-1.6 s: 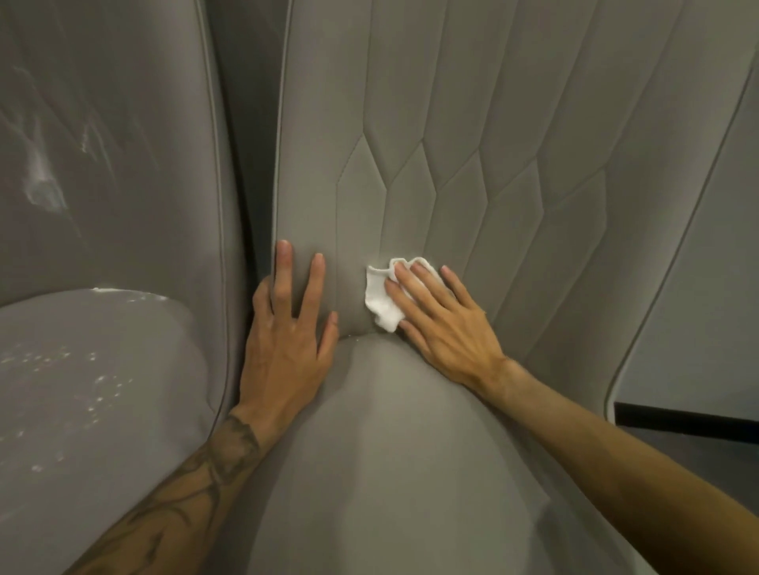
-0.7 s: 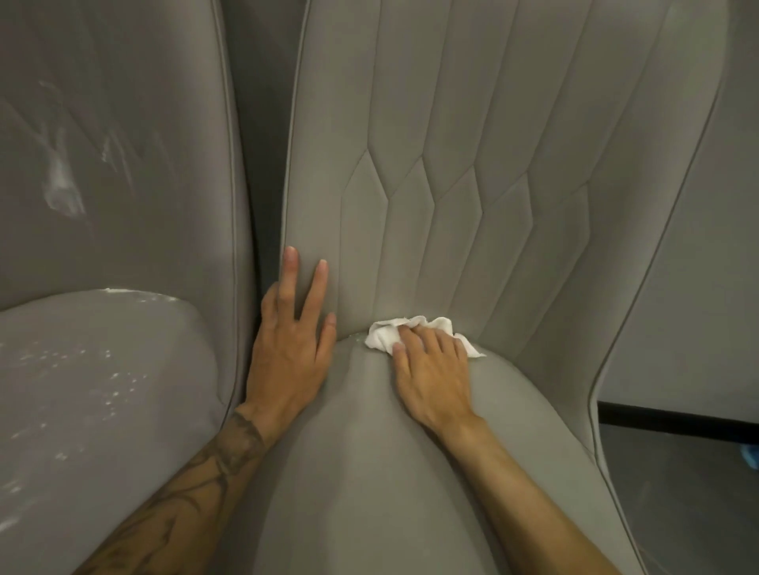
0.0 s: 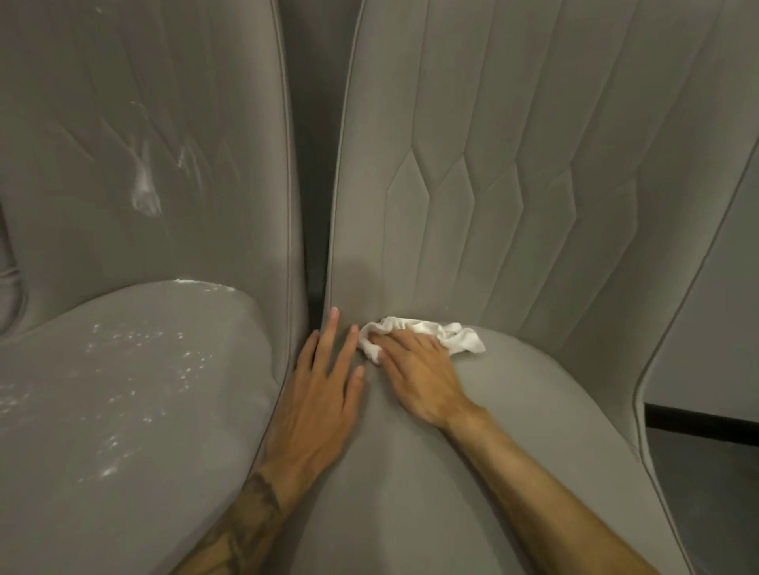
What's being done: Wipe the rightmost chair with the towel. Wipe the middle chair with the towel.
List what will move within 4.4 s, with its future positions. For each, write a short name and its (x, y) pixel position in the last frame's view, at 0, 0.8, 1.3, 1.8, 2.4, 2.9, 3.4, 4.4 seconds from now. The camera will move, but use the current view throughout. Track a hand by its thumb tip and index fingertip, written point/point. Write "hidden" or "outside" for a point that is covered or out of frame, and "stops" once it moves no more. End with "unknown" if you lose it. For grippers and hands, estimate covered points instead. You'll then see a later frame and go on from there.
white towel: (417, 339) (418, 343) (419, 342) (434, 340) (413, 343) (513, 350) (479, 333) (401, 348)
left hand: (356, 369)/(350, 327) (355, 366)/(349, 323) (358, 366)/(351, 322) (356, 367)/(350, 324) (361, 382)/(353, 339) (359, 392)/(352, 352) (359, 391)/(353, 349) (356, 386)/(346, 341)
right hand: (381, 353)/(369, 338) (367, 366)/(366, 345) (371, 355)/(362, 346) (390, 350)/(389, 331) (383, 357)/(374, 337) (511, 379)/(510, 378) (455, 314)/(455, 309) (383, 354)/(385, 362)

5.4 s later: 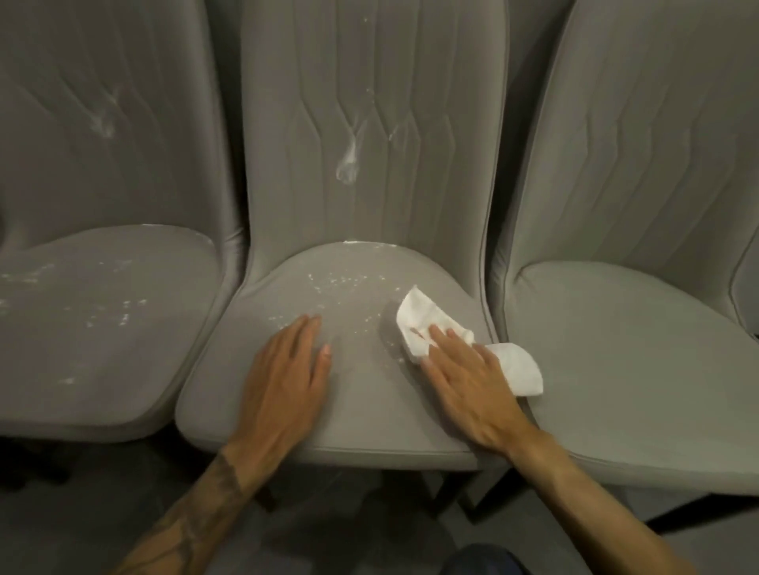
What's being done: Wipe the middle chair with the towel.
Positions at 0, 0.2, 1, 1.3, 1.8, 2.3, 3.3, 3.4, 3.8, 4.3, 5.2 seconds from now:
white towel: (463, 345) (472, 345) (424, 340) (428, 317) (422, 303) (418, 302) (408, 301) (357, 330) (374, 296) (336, 304) (285, 324)
left hand: (324, 349)/(313, 322) (260, 360)/(255, 336) (257, 357)/(257, 334) (257, 354)/(256, 334) (256, 354)/(255, 331) (255, 355)/(255, 332) (251, 355)/(252, 333) (249, 356)/(251, 335) (250, 355)/(251, 332) (250, 357)/(253, 338) (243, 359)/(241, 336)
right hand: (436, 369)/(419, 336) (452, 342)/(449, 317) (398, 349)/(397, 312) (399, 317)/(403, 286) (390, 301)/(392, 277) (396, 304)/(397, 278) (386, 295)/(391, 271) (335, 334)/(336, 303) (350, 292)/(358, 269) (303, 300)/(308, 274) (255, 317)/(250, 293)

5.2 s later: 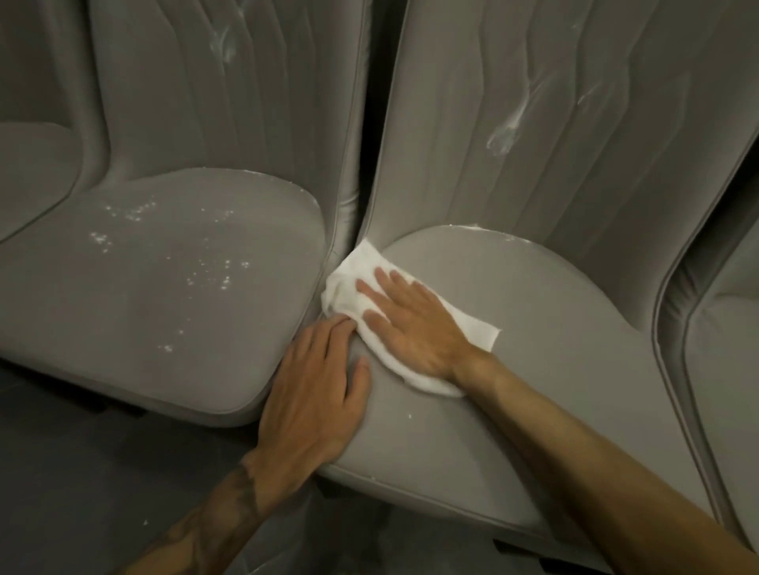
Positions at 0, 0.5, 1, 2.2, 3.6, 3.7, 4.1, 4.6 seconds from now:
white towel: (401, 322) (431, 362) (393, 438) (375, 429) (428, 280) (426, 279) (472, 281) (519, 292)
left hand: (358, 362)/(354, 330) (348, 354)/(345, 352) (330, 339)/(349, 336) (336, 339)/(350, 336) (391, 291)/(383, 286) (391, 290)/(384, 283) (394, 303)/(384, 282) (393, 302)/(382, 279)
right hand: (370, 309)/(363, 276) (401, 349)/(385, 314) (377, 419)/(360, 370) (319, 409)/(331, 349) (406, 249)/(430, 227) (398, 248)/(425, 226) (451, 239)/(477, 231) (509, 253)/(533, 240)

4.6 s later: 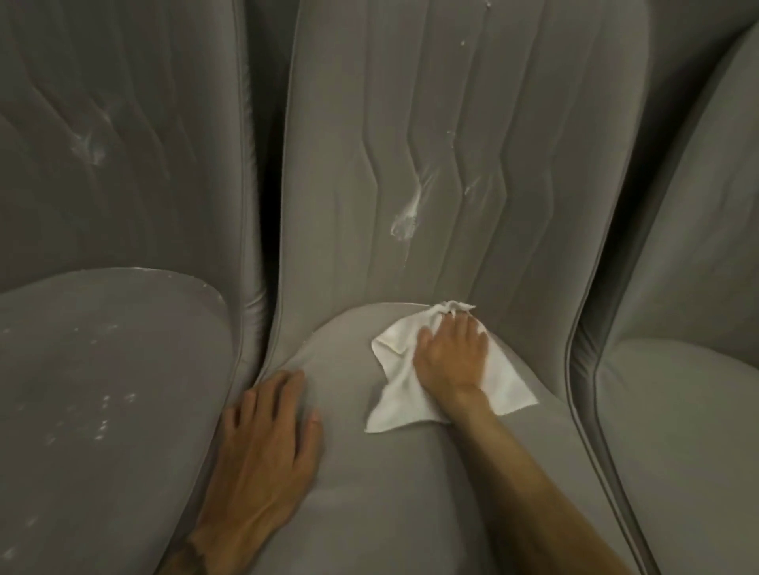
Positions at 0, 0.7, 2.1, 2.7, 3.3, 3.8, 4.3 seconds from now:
white towel: (444, 368) (407, 364) (319, 461) (348, 409) (515, 448) (443, 397) (417, 280)
left hand: (309, 418)/(297, 387) (308, 419)/(296, 386) (235, 400)/(242, 384) (265, 394)/(269, 385) (317, 389)/(311, 371) (332, 388)/(316, 369) (333, 269)/(341, 228)
right hand: (428, 330)/(449, 312) (408, 326)/(416, 305) (299, 393)/(280, 379) (340, 366)/(341, 334) (534, 415)/(526, 372) (449, 353)/(452, 320) (402, 255)/(419, 216)

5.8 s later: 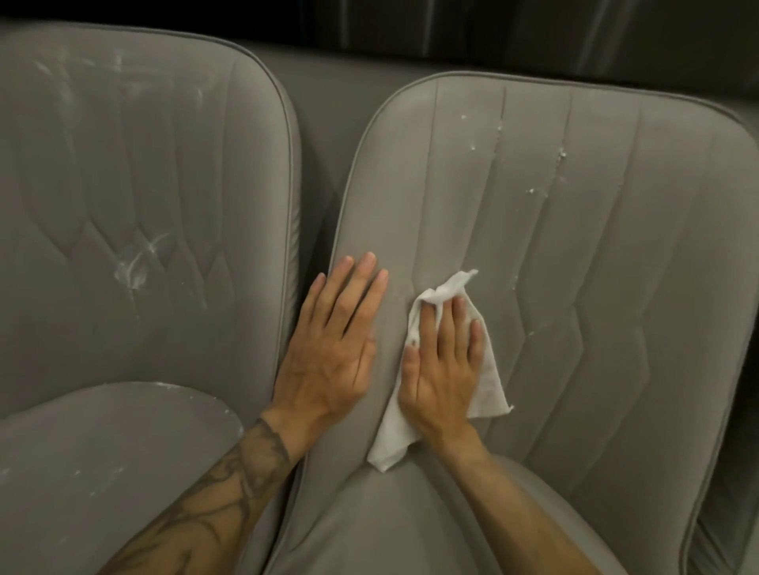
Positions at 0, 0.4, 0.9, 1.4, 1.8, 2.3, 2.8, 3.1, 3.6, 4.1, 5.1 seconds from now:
white towel: (441, 365) (441, 255) (455, 240) (481, 233) (489, 252) (519, 243) (545, 200) (575, 193) (652, 208) (646, 248) (520, 335)
left hand: (362, 324)/(372, 268) (367, 321)/(364, 264) (389, 267)/(380, 211) (380, 258)/(383, 201) (379, 256)/(380, 198) (386, 248)/(387, 195) (387, 251)/(388, 198) (386, 252)/(389, 199) (388, 254)/(390, 198) (389, 257)/(386, 200) (383, 258)/(386, 198)
right hand: (417, 339)/(435, 294) (404, 227)/(428, 172) (418, 210)/(436, 152) (459, 188)/(482, 129) (472, 218)/(502, 161) (486, 205)/(542, 144) (530, 131)/(590, 82) (576, 139)/(620, 78) (645, 144)/(705, 81) (627, 203)/(677, 138) (493, 298)/(502, 249)

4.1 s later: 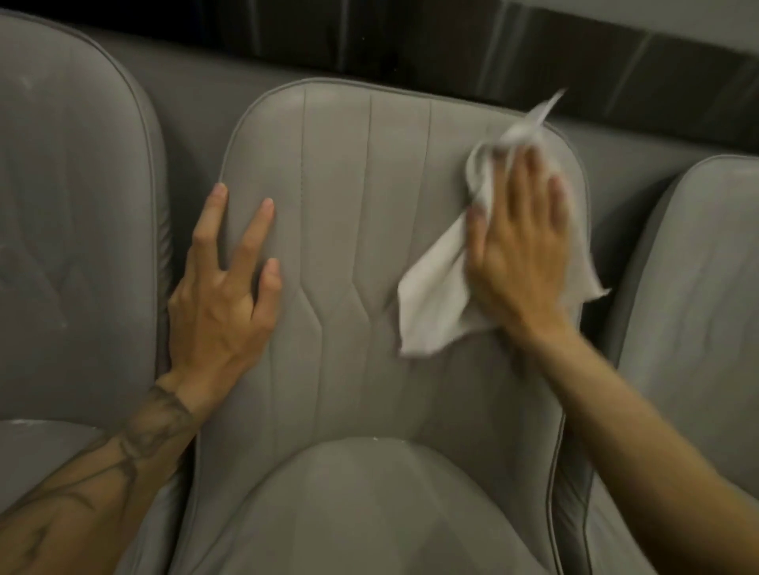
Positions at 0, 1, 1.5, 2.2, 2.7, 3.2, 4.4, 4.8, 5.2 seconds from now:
white towel: (500, 243) (409, 328) (411, 336) (450, 336) (422, 468) (357, 425) (235, 510) (136, 553) outside
left hand: (270, 261)/(262, 204) (265, 262)/(261, 201) (266, 261)/(263, 202) (262, 260)/(257, 200) (264, 261)/(259, 201) (258, 299)/(255, 242) outside/(113, 534) outside outside
right hand: (483, 204)/(515, 148) (384, 295)/(387, 248) (386, 307)/(395, 262) (433, 308)/(452, 263) (406, 464)/(381, 436) (335, 431)/(334, 387) (207, 516)/(198, 454) outside/(20, 539) outside

